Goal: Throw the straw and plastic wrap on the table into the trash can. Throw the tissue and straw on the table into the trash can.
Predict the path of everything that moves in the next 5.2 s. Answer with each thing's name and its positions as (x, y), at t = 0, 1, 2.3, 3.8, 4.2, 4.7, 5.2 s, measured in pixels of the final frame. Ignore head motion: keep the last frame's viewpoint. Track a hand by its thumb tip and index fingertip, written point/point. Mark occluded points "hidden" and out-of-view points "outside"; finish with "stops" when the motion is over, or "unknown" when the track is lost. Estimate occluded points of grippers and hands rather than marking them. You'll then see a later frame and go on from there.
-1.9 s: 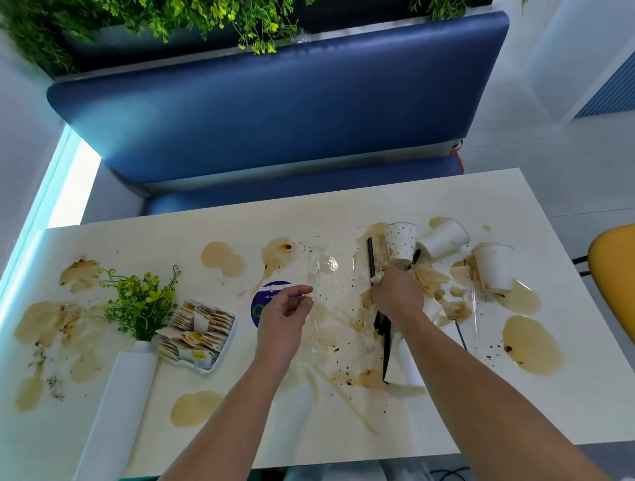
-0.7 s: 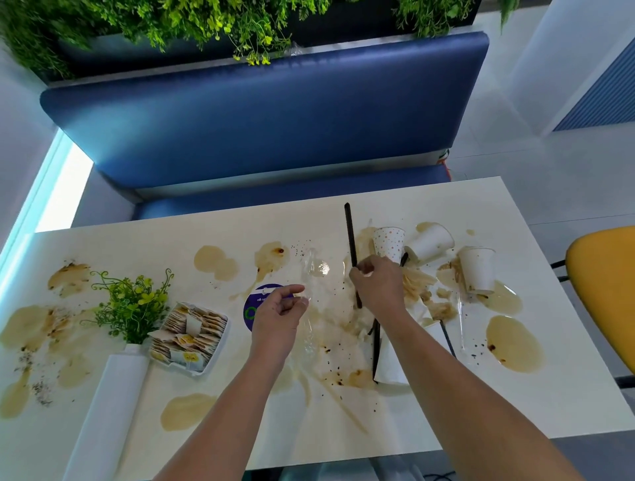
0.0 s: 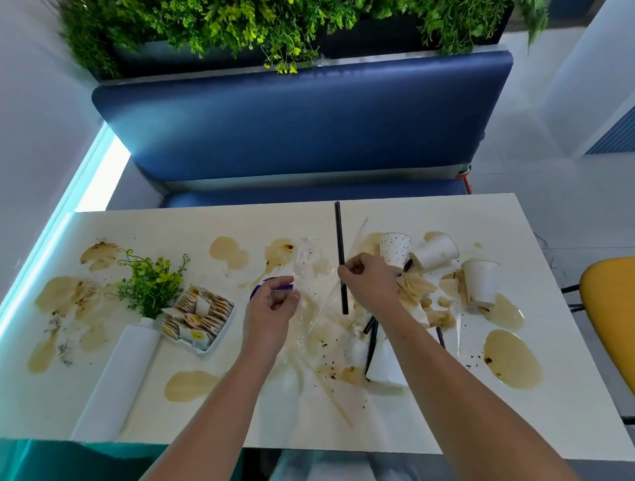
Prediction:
clear plastic wrap: (303, 280) (96, 366) outside hidden hidden hidden hidden
black straw with clear wrapper: (341, 258) (147, 342) outside hidden hidden hidden hidden
left hand: (297, 292)/(293, 279) (103, 393)/(89, 382) outside (106, 396)/(101, 385) (250, 348)/(243, 333) (346, 324)/(340, 308) (353, 309)/(347, 294)
right hand: (343, 268)/(344, 272) (151, 355)/(155, 357) outside (149, 378)/(141, 366) (286, 339)/(281, 325) (377, 311)/(378, 301) (378, 307)/(378, 304)

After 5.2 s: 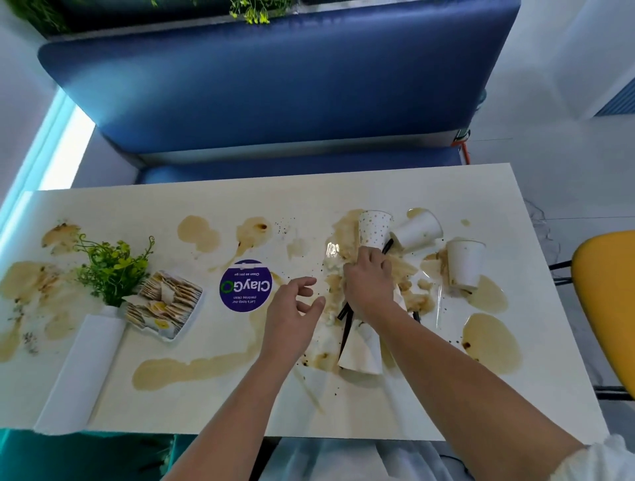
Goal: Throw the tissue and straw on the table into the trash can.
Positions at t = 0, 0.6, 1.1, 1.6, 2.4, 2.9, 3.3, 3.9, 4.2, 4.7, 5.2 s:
crumpled stained tissue: (342, 279) (338, 274) (314, 278) (297, 279) (283, 274) (270, 284) (227, 319) (102, 417) (45, 472) outside hidden
small stained tissue scrap: hidden hidden hidden (347, 257) (343, 260) (315, 278) (259, 317) (103, 398) (24, 460) outside hidden
left hand: (322, 296)/(316, 279) (308, 290)/(302, 272) (317, 278)/(317, 259) (291, 271)/(288, 268) (273, 271)/(271, 272) (261, 285)/(259, 289) (211, 323)/(209, 330) (67, 426)/(71, 429) outside outside outside
right hand: (354, 289)/(355, 286) (349, 275)/(351, 274) (323, 275)/(322, 271) (356, 275)/(350, 258) (345, 275)/(346, 261) (325, 304)/(317, 288) (274, 335)/(260, 324) (135, 405)/(116, 404) (51, 463)/(45, 461) outside outside

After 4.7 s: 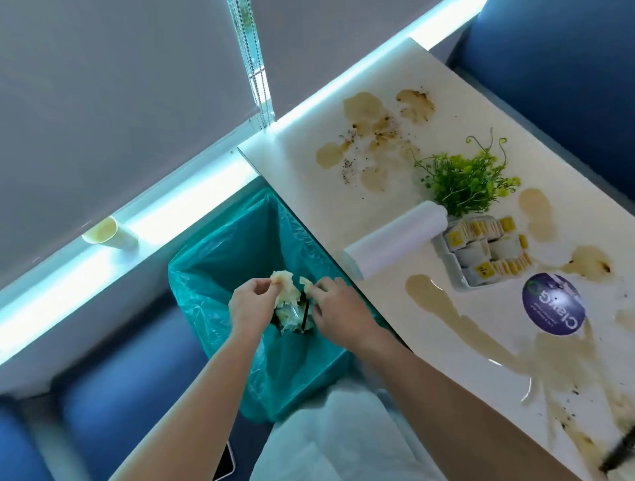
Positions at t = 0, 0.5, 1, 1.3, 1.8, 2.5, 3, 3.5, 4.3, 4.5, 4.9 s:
left hand: (280, 279)/(277, 282) (277, 278)/(272, 271) (368, 263)/(366, 253) (476, 292)/(471, 280) (622, 386)/(611, 362) outside outside outside outside outside outside
right hand: (315, 304)/(312, 296) (314, 306)/(312, 299) (407, 304)/(401, 285) (511, 340)/(514, 319) (633, 426)/outside outside outside outside outside outside outside

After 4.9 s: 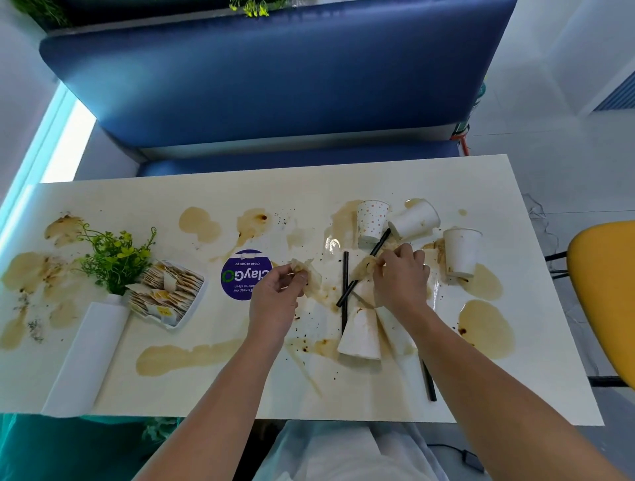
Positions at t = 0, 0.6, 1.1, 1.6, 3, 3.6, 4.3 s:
soggy brown tissue wad: (306, 275) (256, 289) (138, 376) (15, 472) hidden hidden hidden
brown soaked tissue piece: (366, 267) (292, 270) (165, 336) (70, 427) hidden hidden hidden
left hand: (303, 272)/(300, 266) (253, 290)/(247, 283) (123, 374)/(119, 370) outside outside (121, 364)/(118, 355) (285, 308)/(281, 300)
right hand: (381, 265)/(383, 264) (304, 272)/(305, 270) (165, 338)/(165, 335) (59, 430)/(54, 425) (32, 466)/(23, 455) (190, 356)/(180, 341) (361, 291)/(356, 267)

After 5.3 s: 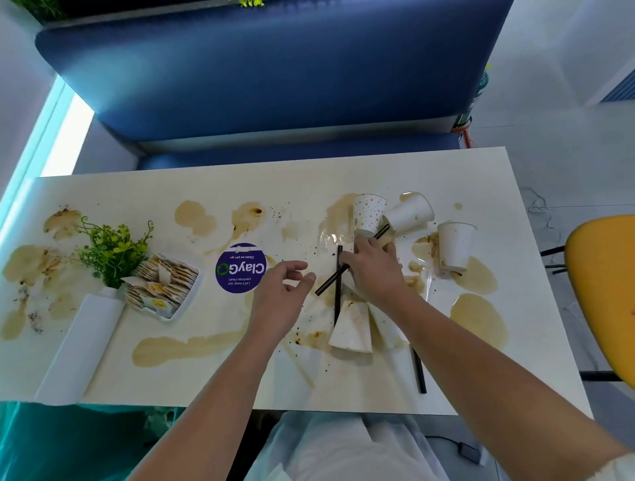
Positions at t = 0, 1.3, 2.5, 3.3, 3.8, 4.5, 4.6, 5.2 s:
black straw: (352, 260) (304, 268) (290, 270) (209, 289) (70, 362) (2, 480) (18, 478) hidden
black straw: (338, 285) (338, 285) (326, 277) (246, 283) (105, 353) (54, 447) (66, 446) hidden
left hand: (312, 271)/(306, 265) (302, 292)/(297, 287) (289, 294)/(284, 289) (215, 315)/(209, 311) (85, 387)/(75, 386) outside outside outside
right hand: (360, 282)/(348, 267) (343, 274)/(351, 273) (322, 271)/(335, 279) (236, 281)/(246, 285) (85, 355)/(98, 351) (25, 455)/(42, 449) (37, 453)/(55, 445) (25, 444)/(36, 427)

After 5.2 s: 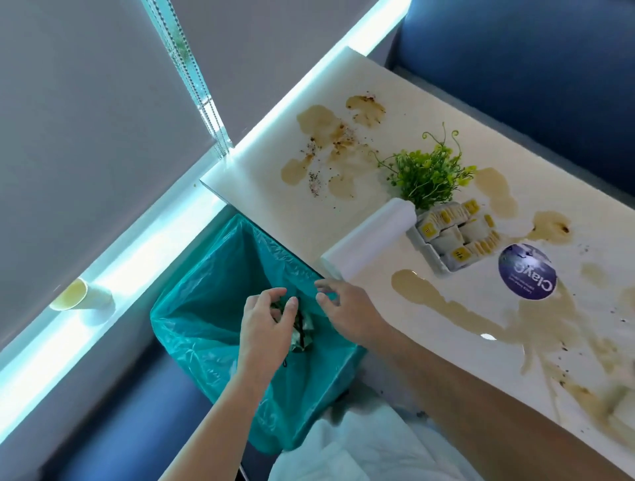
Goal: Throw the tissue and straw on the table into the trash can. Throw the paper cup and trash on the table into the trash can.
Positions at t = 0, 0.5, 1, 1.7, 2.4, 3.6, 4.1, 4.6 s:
left hand: (291, 300)/(285, 293) (447, 253)/(439, 239) outside/(632, 293) outside outside outside outside outside
right hand: (317, 294)/(314, 282) (493, 258)/(487, 248) outside outside outside outside outside outside

